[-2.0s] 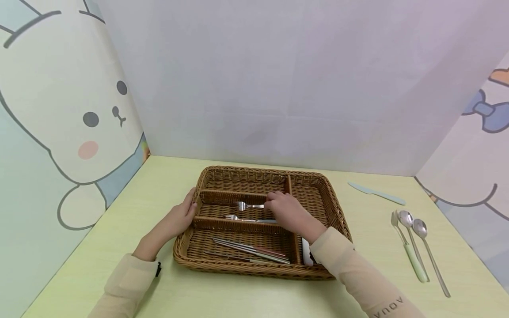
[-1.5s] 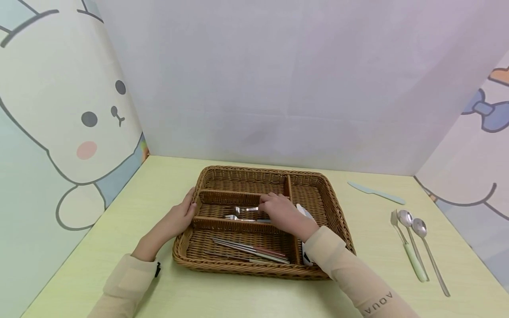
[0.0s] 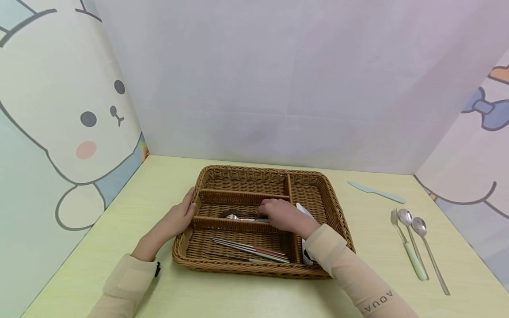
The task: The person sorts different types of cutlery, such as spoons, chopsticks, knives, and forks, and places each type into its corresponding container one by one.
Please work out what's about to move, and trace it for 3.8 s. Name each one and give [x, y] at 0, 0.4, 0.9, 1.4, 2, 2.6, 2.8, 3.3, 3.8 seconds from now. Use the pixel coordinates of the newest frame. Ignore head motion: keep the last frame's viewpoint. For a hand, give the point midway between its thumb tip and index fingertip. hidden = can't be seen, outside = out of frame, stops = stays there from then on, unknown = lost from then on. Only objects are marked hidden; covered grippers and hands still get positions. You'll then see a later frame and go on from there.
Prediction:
right hand: [261, 220] [268, 212] [288, 200] [321, 197] [363, 209] [397, 229] [404, 235] [406, 242] [407, 243]

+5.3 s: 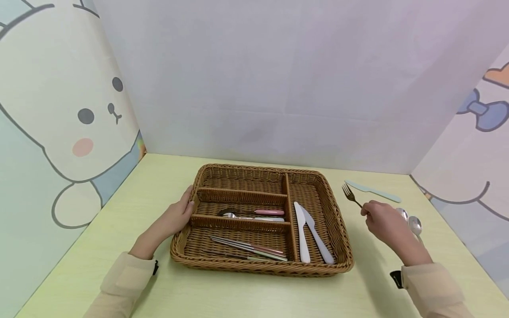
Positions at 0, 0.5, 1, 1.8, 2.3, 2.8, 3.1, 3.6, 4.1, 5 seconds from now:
green-handled fork: [365, 209] [342, 201] [317, 192] [271, 196] [257, 207] [251, 213] [251, 215] [252, 215] [256, 216] [256, 216]
right hand: [370, 217] [348, 208] [320, 202] [278, 207] [259, 214] [253, 219] [252, 219] [255, 219] [258, 215] [293, 197]

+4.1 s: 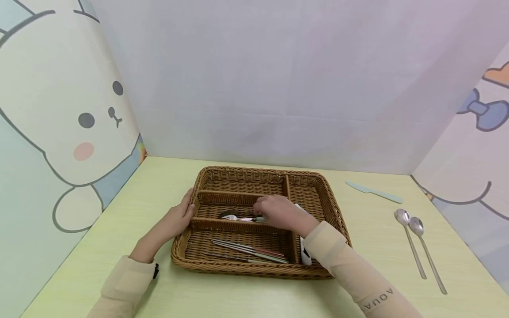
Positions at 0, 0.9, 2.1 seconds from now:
right hand: [258, 217] [294, 198] [383, 223]

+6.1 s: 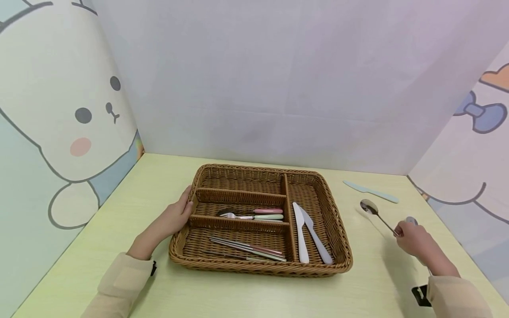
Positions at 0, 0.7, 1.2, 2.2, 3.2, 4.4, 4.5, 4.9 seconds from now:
long metal spoon: hidden [374, 209] [354, 190] [295, 176] [260, 182] [254, 191] stops

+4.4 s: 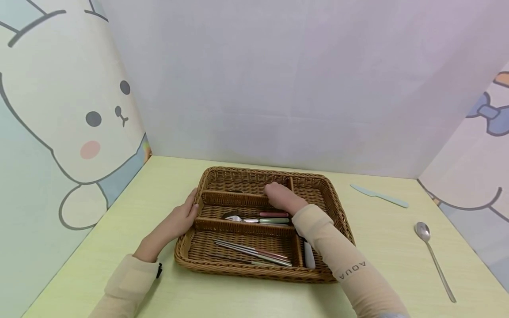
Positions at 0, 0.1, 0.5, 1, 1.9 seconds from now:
right hand: [269, 202] [268, 201] [268, 197] [274, 188] [322, 188]

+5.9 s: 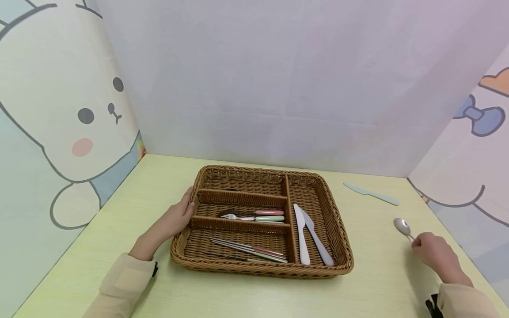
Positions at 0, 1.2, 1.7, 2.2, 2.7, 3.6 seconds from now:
long metal spoon: hidden [392, 217] [376, 204] [354, 191] [327, 184] [288, 185]

